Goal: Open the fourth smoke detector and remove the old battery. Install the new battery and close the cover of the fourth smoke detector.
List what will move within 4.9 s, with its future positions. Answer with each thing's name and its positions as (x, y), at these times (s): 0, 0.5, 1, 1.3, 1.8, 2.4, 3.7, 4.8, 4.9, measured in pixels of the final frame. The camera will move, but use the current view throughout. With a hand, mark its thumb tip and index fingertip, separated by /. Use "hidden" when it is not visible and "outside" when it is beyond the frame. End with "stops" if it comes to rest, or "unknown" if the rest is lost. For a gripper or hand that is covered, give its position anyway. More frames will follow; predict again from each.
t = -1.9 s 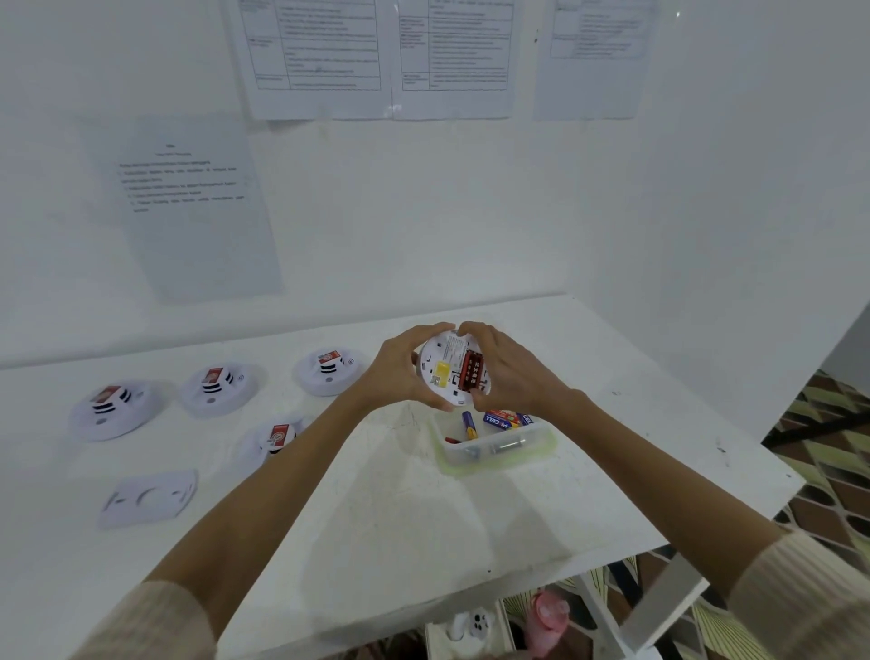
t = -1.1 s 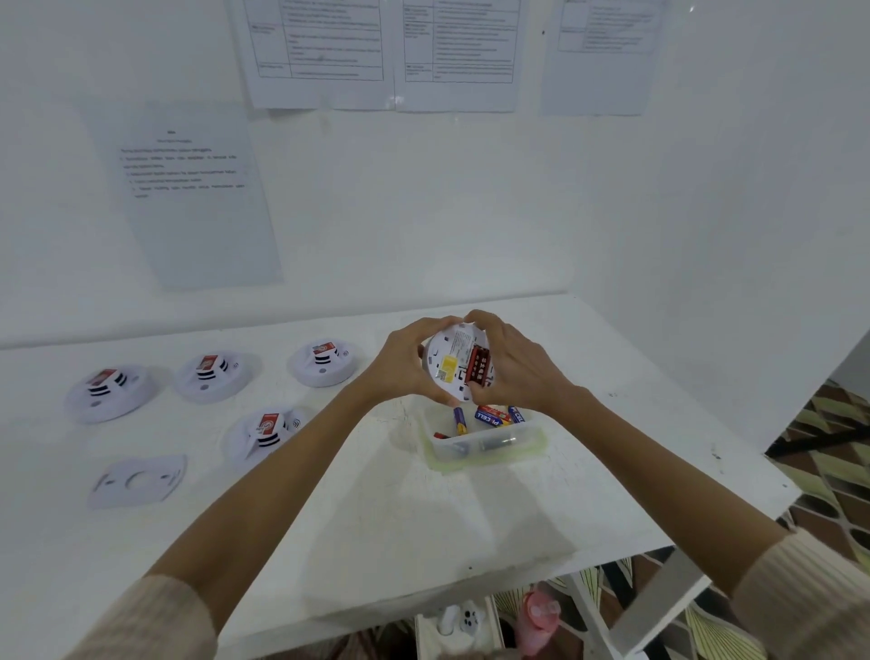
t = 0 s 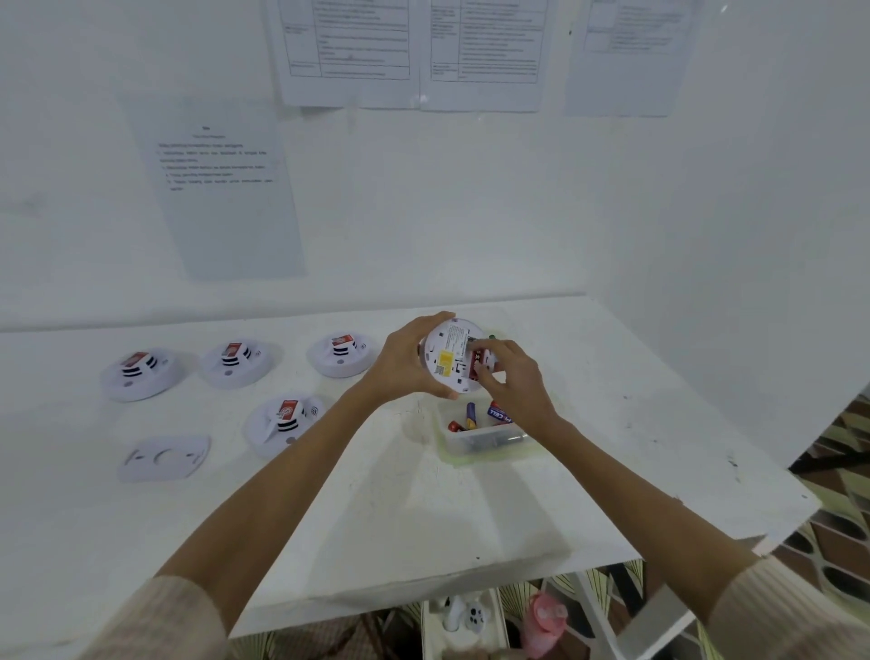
white round smoke detector: (458, 354) (456, 351) (462, 363) (461, 362) (457, 367) (443, 345) (425, 299) (428, 289) (428, 290)
dark red battery: (483, 359) (480, 356) (486, 367) (483, 363) (481, 375) (486, 411) stops
red battery: (474, 361) (473, 356) (478, 366) (475, 363) (474, 370) (506, 409) stops
left hand: (458, 395)/(451, 320) (459, 395)/(450, 316) (465, 405)/(457, 329) (465, 402)/(457, 327) (457, 406)/(456, 330) (443, 387)/(436, 308) (425, 333)/(417, 275) (428, 323)/(418, 264) (428, 322)/(418, 264)
right hand: (478, 365)/(469, 347) (482, 343)/(480, 340) (482, 348)/(491, 350) (486, 352)/(481, 338) (474, 385)/(481, 368) (485, 345)/(484, 327) (445, 347)/(440, 343) (438, 266)/(436, 260) (438, 268)/(437, 263)

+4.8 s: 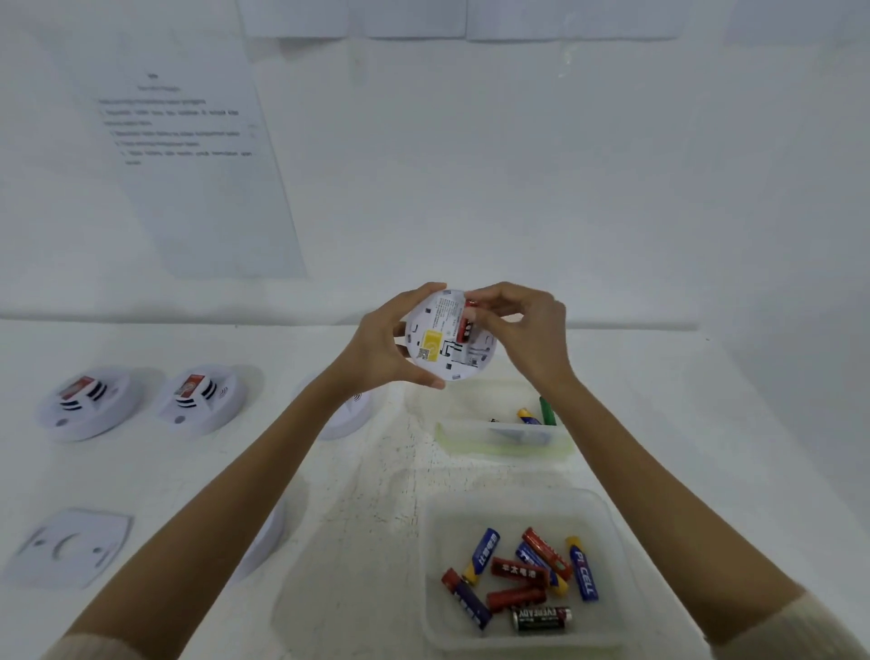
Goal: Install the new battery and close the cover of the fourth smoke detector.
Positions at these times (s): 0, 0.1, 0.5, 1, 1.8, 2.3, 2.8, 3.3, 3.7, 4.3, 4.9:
white round smoke detector: (450, 335) (449, 336) (445, 326) (448, 320) (457, 325) (464, 338) (461, 386) (443, 459) (450, 457) (451, 379) (449, 328)
red battery: (466, 325) (466, 325) (461, 322) (463, 323) (516, 602) (516, 602) (516, 602) (516, 602) (508, 596) (516, 420) (471, 320)
left hand: (443, 389)/(441, 293) (443, 387)/(441, 294) (445, 378)/(438, 284) (448, 371)/(438, 279) (455, 372)/(442, 285) (458, 384)/(455, 297) (452, 444)/(458, 336) (428, 521)/(437, 396) (433, 519)/(446, 393) (437, 442)/(447, 327) (439, 375)/(441, 284)
right hand: (466, 306)/(464, 297) (466, 310)/(465, 301) (462, 326)/(457, 315) (453, 336)/(464, 296) (472, 322)/(486, 286) (489, 357)/(494, 338) (488, 418)/(491, 401) (506, 574)/(503, 561) (526, 591)/(489, 585) (510, 433)/(497, 401) (474, 311)/(468, 296)

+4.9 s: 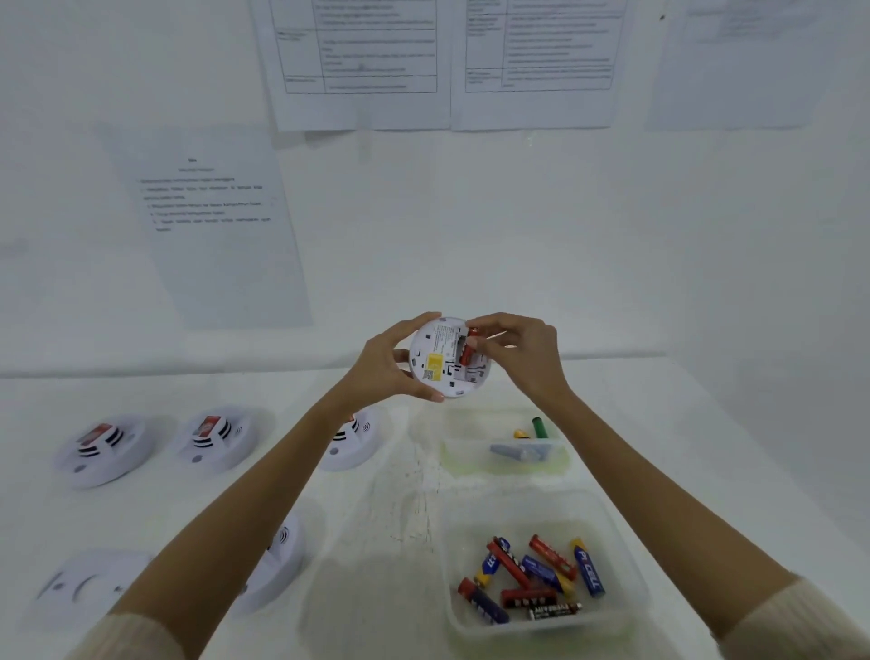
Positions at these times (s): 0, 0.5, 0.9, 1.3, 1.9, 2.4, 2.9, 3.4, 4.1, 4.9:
white round smoke detector: (450, 357) (443, 355) (443, 354) (445, 357) (442, 365) (444, 373) (441, 375) (443, 373) (455, 367) (459, 365)
red battery: (469, 347) (453, 363) (454, 353) (456, 356) (454, 367) (454, 376) (452, 377) (453, 374) (466, 369) (470, 366)
black Eveready battery: hidden hidden hidden hidden hidden hidden (506, 383) (486, 355) (479, 371) (482, 370)
left hand: (443, 398)/(440, 319) (442, 391)/(432, 318) (440, 393)/(432, 316) (443, 396)/(436, 318) (435, 410)/(435, 328) (437, 416)/(438, 336) (435, 417)/(435, 339) (436, 415)/(437, 336) (451, 411)/(447, 329) (456, 408)/(449, 327)
right hand: (471, 340)/(466, 326) (460, 375)/(454, 367) (448, 367)/(455, 326) (445, 375)/(446, 344) (499, 356)/(492, 348) (507, 432)/(485, 435) (503, 375)/(499, 366) (483, 365)/(485, 349) (474, 347)/(479, 353) (478, 349)/(482, 348)

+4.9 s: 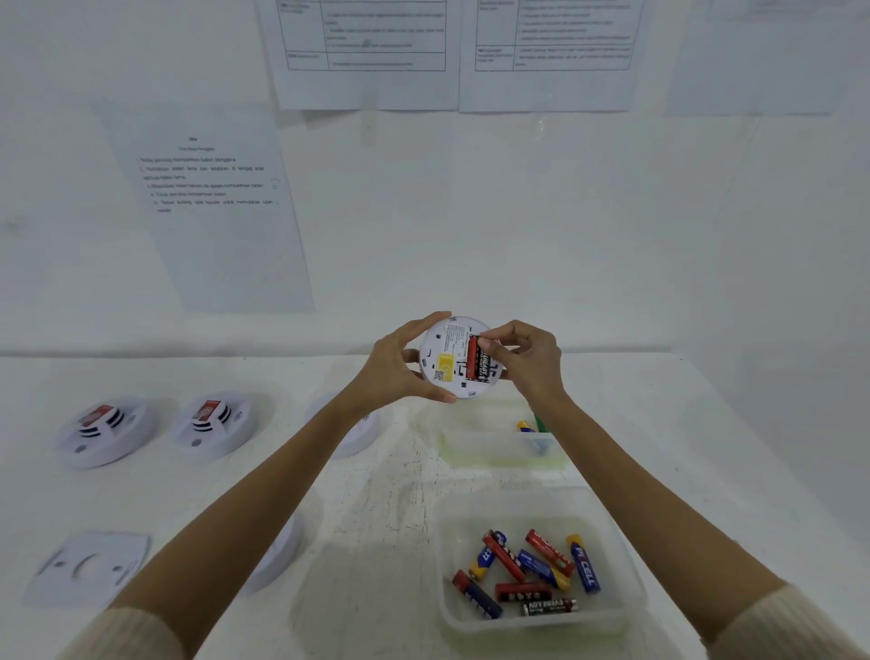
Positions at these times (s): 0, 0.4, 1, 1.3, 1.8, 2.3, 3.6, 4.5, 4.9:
white round smoke detector: (461, 357) (454, 353) (332, 364) (198, 408) (23, 506) outside outside outside outside
white detector cover plate: (87, 567) (87, 567) (87, 567) (87, 567) (87, 567) (87, 567) outside outside outside
red battery: (472, 358) (467, 352) (345, 362) (211, 406) (40, 505) (12, 541) hidden hidden hidden
black Eveready battery: (484, 362) (479, 355) (360, 361) (228, 405) (57, 502) (30, 539) hidden hidden hidden
left hand: (456, 399)/(451, 317) (451, 399)/(444, 311) (330, 414)/(316, 323) (189, 468)/(186, 367) outside/(25, 455) outside outside outside outside
right hand: (480, 340)/(484, 339) (476, 334)/(478, 329) (358, 409)/(356, 318) (220, 455)/(227, 358) (38, 561)/(68, 445) (13, 610)/(64, 478) outside outside outside

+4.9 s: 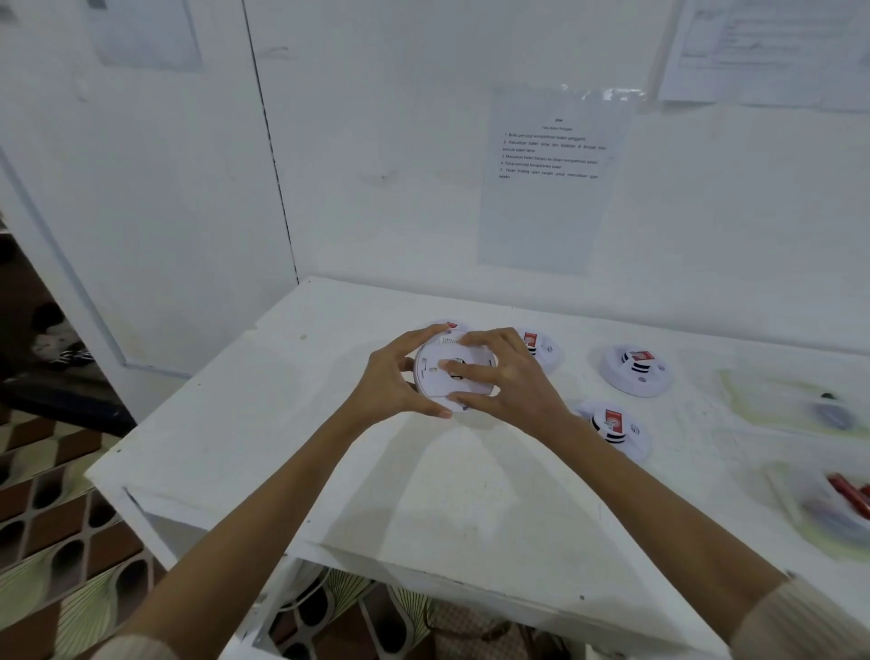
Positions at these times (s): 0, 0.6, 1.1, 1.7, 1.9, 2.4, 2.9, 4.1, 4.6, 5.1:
white round smoke detector: (454, 372) (451, 366) (450, 347) (464, 343) (463, 355) (444, 382) (469, 346) stops
white detector cover plate: (455, 370) (452, 364) (452, 342) hidden hidden hidden hidden hidden hidden hidden
left hand: (453, 417)/(450, 329) (455, 407)/(447, 323) (448, 387)/(441, 306) (433, 329)/(447, 337) (436, 341)/(450, 340) (445, 319)/(448, 314) (455, 360)/(449, 312) (463, 374)/(461, 308) (452, 370)/(454, 307) (457, 366)/(459, 302)
right hand: (451, 387)/(446, 363) (441, 386)/(447, 342) (498, 367)/(473, 332) (499, 334)/(487, 329) (493, 343)/(490, 312) (465, 372)/(461, 342) (473, 368)/(496, 313) (462, 386)/(479, 321) (456, 385)/(475, 316) (459, 400)/(480, 316)

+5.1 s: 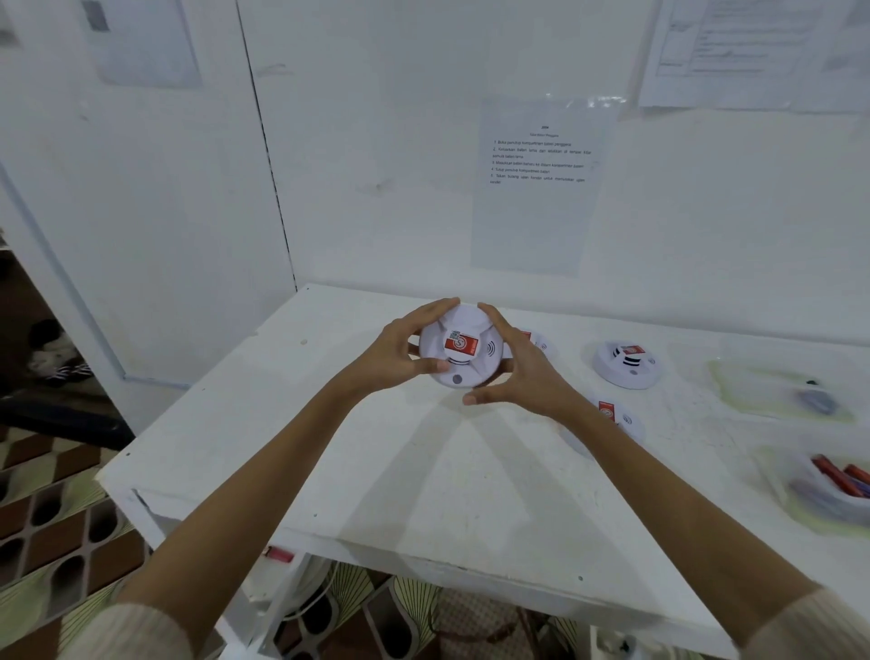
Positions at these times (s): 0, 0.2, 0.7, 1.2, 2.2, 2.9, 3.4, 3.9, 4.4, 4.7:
white round smoke detector: (461, 346) (465, 349) (470, 355) (472, 356) (476, 362) (483, 359) (485, 354) (480, 382) (468, 414) (468, 415)
left hand: (454, 361)/(454, 300) (453, 384)/(458, 306) (450, 398)/(463, 317) (451, 395)/(462, 317) (455, 405)/(468, 321) (460, 401)/(475, 316) (463, 394)/(476, 312) (460, 421)/(472, 348) (444, 443)/(449, 384) (447, 445)/(451, 389)
right hand: (457, 394)/(475, 314) (468, 398)/(484, 313) (475, 406)/(490, 320) (476, 406)/(490, 319) (481, 414)/(498, 326) (488, 408)/(505, 323) (490, 402)/(506, 319) (487, 426)/(501, 352) (475, 449)/(489, 389) (474, 449)/(485, 404)

